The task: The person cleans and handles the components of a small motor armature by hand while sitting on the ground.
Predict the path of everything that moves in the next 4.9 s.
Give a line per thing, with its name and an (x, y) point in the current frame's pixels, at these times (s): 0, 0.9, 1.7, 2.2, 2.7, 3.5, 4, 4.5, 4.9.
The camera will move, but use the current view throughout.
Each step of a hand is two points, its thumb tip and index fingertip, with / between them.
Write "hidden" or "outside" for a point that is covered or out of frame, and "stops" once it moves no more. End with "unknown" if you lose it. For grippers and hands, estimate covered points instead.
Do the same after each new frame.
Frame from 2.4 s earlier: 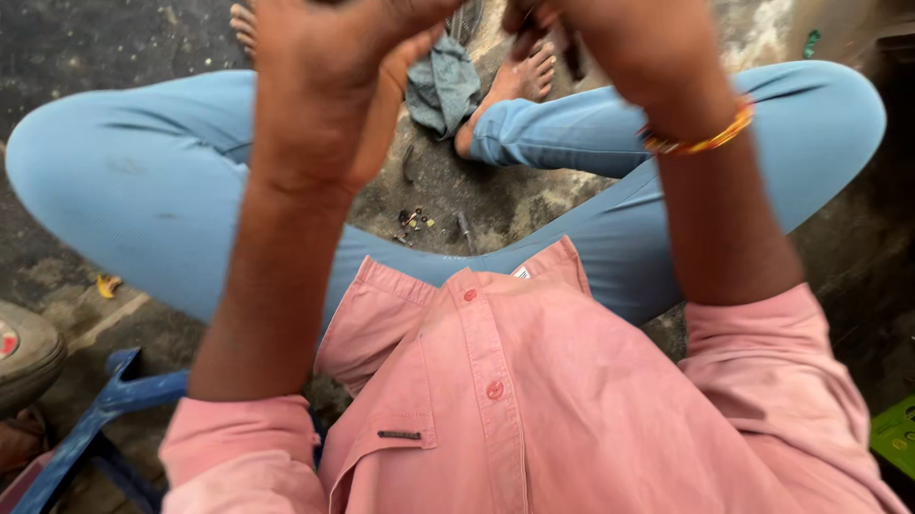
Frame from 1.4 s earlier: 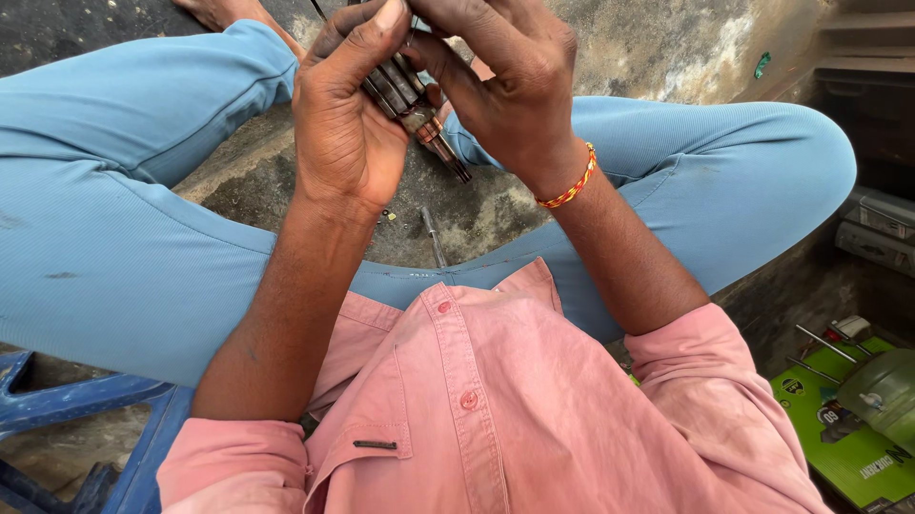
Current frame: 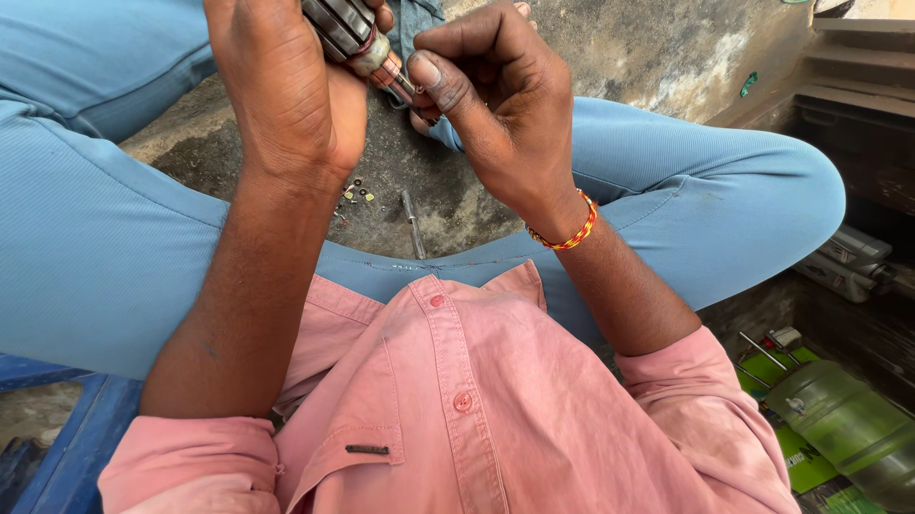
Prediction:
small motor armature with copper commutator: (343, 26) (344, 39) (298, 42) (326, 52) (338, 55) (327, 55) (326, 59) (325, 63) (345, 49)
thin bent metal wire: (416, 87) (410, 86) (397, 97) (388, 105) hidden hidden hidden (430, 79) (439, 61)
left hand: outside outside/(324, 6) outside/(278, 21) outside/(310, 25) outside/(324, 22) outside/(313, 30) unknown
right hand: (425, 68)/(434, 56) (411, 65)/(422, 49) (445, 109)/(438, 95) (396, 89)/(409, 76) (413, 102)/(388, 75) (391, 105)/(393, 88) (406, 111)/(374, 89) (452, 78)/(449, 59) (449, 74)/(455, 39)

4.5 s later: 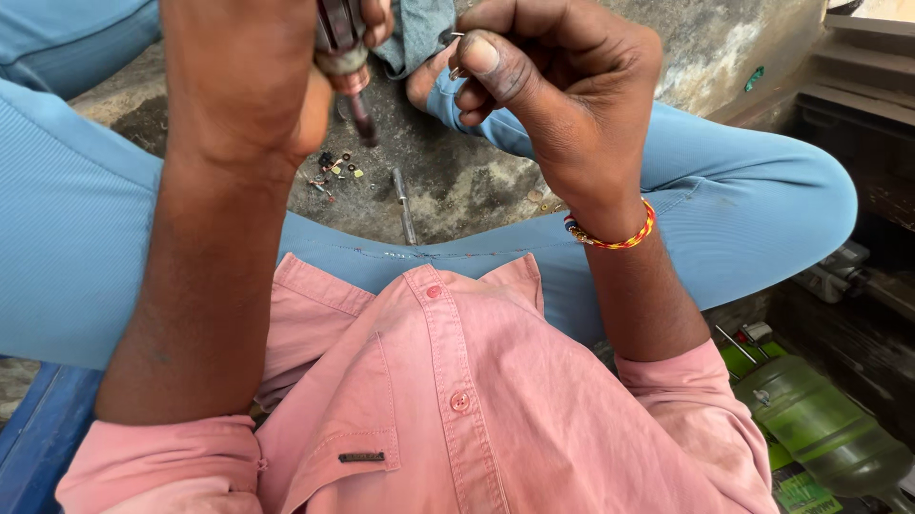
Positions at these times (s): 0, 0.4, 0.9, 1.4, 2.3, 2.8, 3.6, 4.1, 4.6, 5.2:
small motor armature with copper commutator: (336, 21) (364, 7) outside outside (326, 9) (332, 15) (339, 22) (340, 31) (325, 38) (327, 29)
thin bent metal wire: (455, 51) (468, 31) (487, 2) (470, 9) (398, 92) (390, 90) (394, 95) (401, 103) (409, 112) (402, 106)
left hand: outside (471, 18)/(451, 37) outside/(441, 16) outside/(447, 30) outside outside outside outside outside outside
right hand: (480, 51)/(477, 29) (476, 47)/(485, 6) (504, 33)/(492, 11) (494, 22)/(492, 1) (411, 73)/(425, 67) (406, 73)/(420, 62) (403, 75)/(420, 66) (419, 102)/(393, 80) (418, 82)/(425, 81) (418, 79)/(415, 61)

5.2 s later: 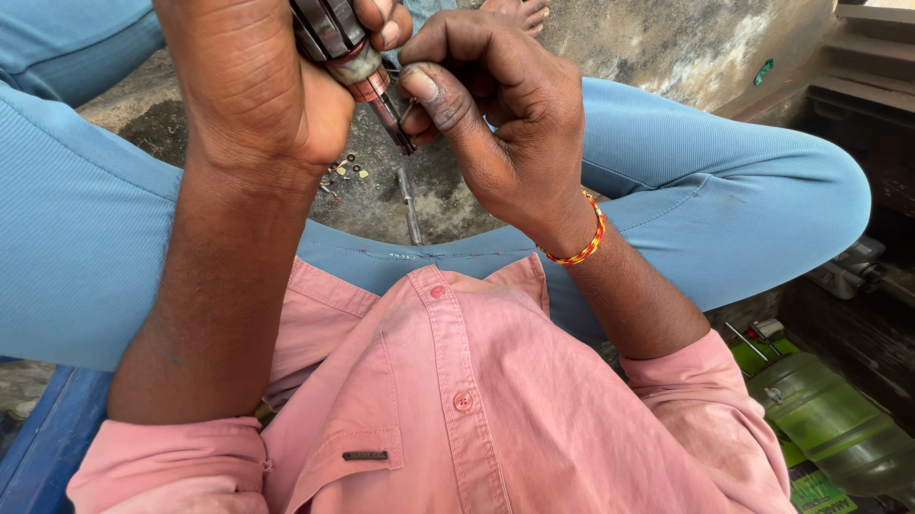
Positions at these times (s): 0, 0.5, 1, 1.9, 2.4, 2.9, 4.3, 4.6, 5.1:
small motor armature with copper commutator: (329, 26) (334, 31) (249, 26) (328, 28) (376, 42) (370, 56) hidden outside (289, 25)
thin bent metal wire: (403, 103) (389, 75) (394, 80) (404, 88) hidden hidden hidden (439, 55) (401, 71)
left hand: outside outside outside/(277, 5) outside/(323, 6) outside outside unknown
right hand: (419, 75)/(416, 57) (413, 91)/(411, 68) (441, 133)/(435, 116) (418, 88)/(429, 69) (464, 124)/(448, 79) (440, 148)/(444, 103) (422, 109)/(411, 89) (458, 88)/(458, 73) (429, 89)/(427, 75)

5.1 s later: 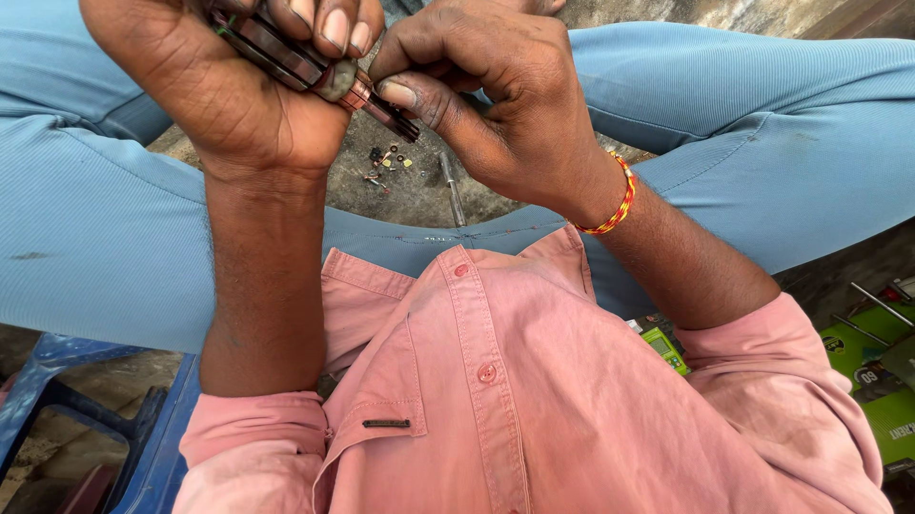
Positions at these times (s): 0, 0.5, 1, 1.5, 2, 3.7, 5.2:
small motor armature with copper commutator: (274, 51) (281, 52) (171, 37) (243, 61) (269, 66) (284, 69) (282, 26)
thin bent metal wire: (366, 74) (366, 77) (367, 81) (367, 84) (380, 65) hidden (471, 19)
left hand: outside/(256, 48) outside/(266, 57) outside/(207, 53) outside/(218, 65) outside/(247, 68) (230, 10)/(304, 77) outside
right hand: (399, 85)/(392, 72) (387, 92)/(385, 72) (434, 106)/(417, 99) (400, 100)/(391, 61) (399, 90)/(432, 82) unknown

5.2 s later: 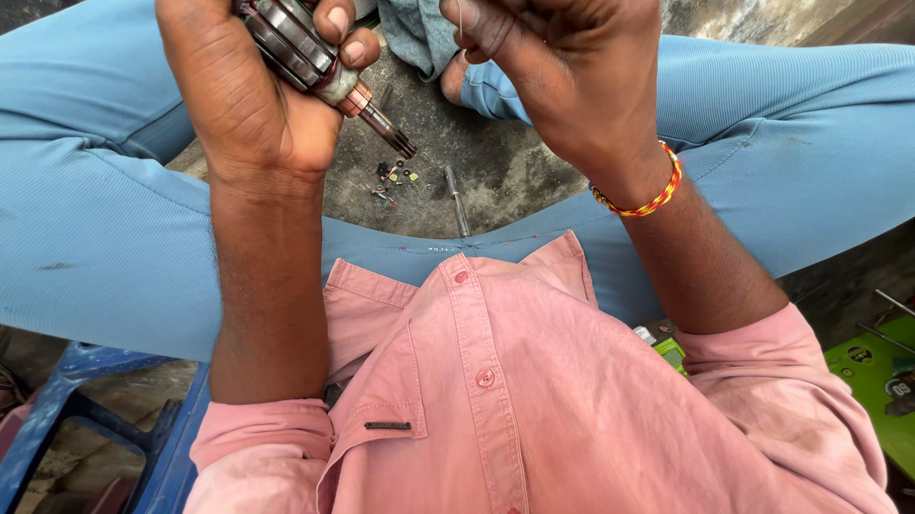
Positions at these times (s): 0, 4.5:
small motor armature with copper commutator: (290, 43) (332, 91)
thin bent metal wire: (460, 29) (363, 111)
left hand: outside (269, 31)/(297, 80)
right hand: (459, 12)/(463, 23) (391, 94)/(386, 95)

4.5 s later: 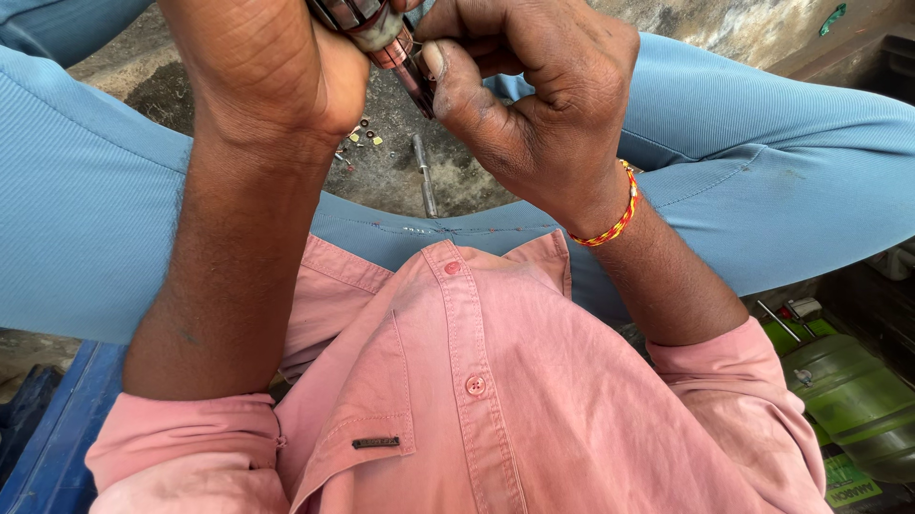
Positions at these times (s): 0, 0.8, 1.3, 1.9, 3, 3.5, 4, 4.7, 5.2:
small motor armature with copper commutator: (349, 11) (303, 17) (324, 22) (339, 29) hidden hidden (337, 18) (345, 22) (346, 27)
left hand: outside outside outside/(243, 5) outside/(271, 10) unknown
right hand: (451, 39)/(450, 39) (478, 60)/(472, 54) (464, 61)/(454, 53) (487, 75)/(444, 64) (487, 90)/(460, 74) (474, 73)/(459, 70) (470, 71)/(456, 63) (472, 74)/(455, 63) (475, 98)/(443, 69)

